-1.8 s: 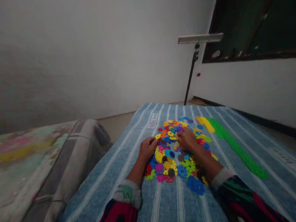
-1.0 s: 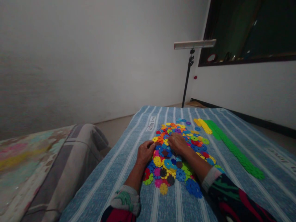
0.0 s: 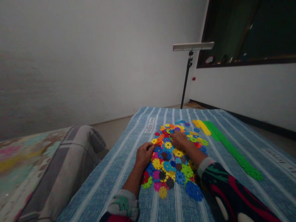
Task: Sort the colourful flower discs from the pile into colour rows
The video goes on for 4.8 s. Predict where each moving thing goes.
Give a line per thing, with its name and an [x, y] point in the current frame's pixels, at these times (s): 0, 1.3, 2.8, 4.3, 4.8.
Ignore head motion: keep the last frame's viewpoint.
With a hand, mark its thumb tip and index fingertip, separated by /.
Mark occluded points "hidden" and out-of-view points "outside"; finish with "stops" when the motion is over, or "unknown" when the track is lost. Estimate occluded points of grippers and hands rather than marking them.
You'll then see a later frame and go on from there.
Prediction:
green flower disc: hidden [250, 148] [246, 166] [253, 174] [253, 174]
left hand: [152, 147]/[154, 147] [152, 143]/[152, 142] [151, 143]/[151, 143] [153, 134]/[152, 134] [153, 133]/[152, 135]
right hand: [171, 139]/[171, 138] [247, 149]/[246, 151] [243, 167]/[244, 163] [181, 129]/[183, 129] [174, 131]/[175, 130]

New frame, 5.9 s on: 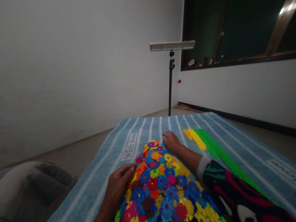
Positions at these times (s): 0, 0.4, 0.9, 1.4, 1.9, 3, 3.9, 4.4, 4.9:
blue flower disc: hidden hidden hidden hidden hidden [187, 181] [209, 208] [210, 202] [199, 176]
right hand: [164, 139]/[162, 140] [178, 149]/[179, 152] outside/[204, 192] [155, 175]/[159, 159] [171, 183]/[169, 187] [190, 183]/[182, 176] [213, 220]/[200, 207] [219, 218]/[200, 199] [203, 188]/[190, 176]

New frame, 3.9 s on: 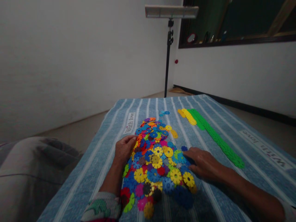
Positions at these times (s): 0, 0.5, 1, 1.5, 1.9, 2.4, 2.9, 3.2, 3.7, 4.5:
blue flower disc: [191, 160] [192, 157] [186, 142] [169, 112] [166, 112] [165, 111] [169, 111] stops
right hand: [192, 166]/[184, 161] [196, 164]/[185, 156] [188, 148]/[179, 142] [170, 116]/[167, 112] [168, 115]/[164, 110] [168, 115]/[163, 112] [172, 114]/[167, 111] [173, 111]/[170, 108] [174, 116]/[169, 114] [173, 116]/[170, 115]

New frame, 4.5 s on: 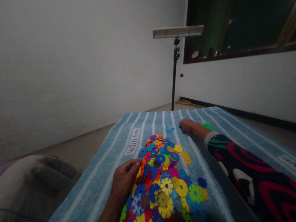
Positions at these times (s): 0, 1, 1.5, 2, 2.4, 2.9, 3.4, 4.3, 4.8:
blue flower disc: [171, 144] [172, 138] [183, 125] [179, 125] [181, 126] hidden hidden hidden hidden
right hand: [184, 131]/[180, 129] [175, 145]/[171, 141] [186, 129]/[183, 126] [184, 130]/[179, 127] [185, 130]/[181, 130] [184, 130]/[181, 130] unknown

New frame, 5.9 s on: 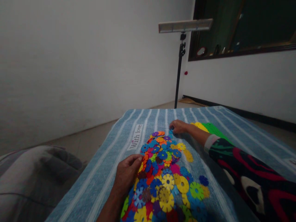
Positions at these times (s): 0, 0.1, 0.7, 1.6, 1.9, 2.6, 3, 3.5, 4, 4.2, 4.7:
light blue flower disc: [171, 130] [170, 131] [170, 134] [178, 124] [178, 124] [177, 124] [179, 124] [182, 125] stops
right hand: [175, 132]/[171, 131] [174, 134]/[170, 134] [173, 136]/[170, 136] [181, 127]/[179, 128] [183, 126]/[180, 127] [178, 125]/[177, 125] [171, 130]/[170, 129] [164, 128]/[163, 128] [175, 132]/[173, 134] [181, 140]/[180, 142] [186, 151]/[185, 155]

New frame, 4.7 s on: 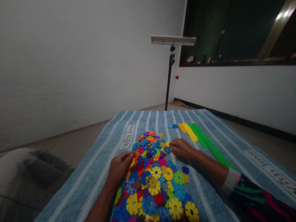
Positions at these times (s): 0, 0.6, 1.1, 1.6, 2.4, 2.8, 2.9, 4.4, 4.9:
blue flower disc: hidden hidden [170, 151] [177, 129] [178, 124] hidden hidden [177, 128] hidden
right hand: [173, 148]/[172, 152] [174, 154]/[174, 156] [168, 150]/[168, 153] [179, 129]/[175, 130] [180, 125]/[177, 124] unknown

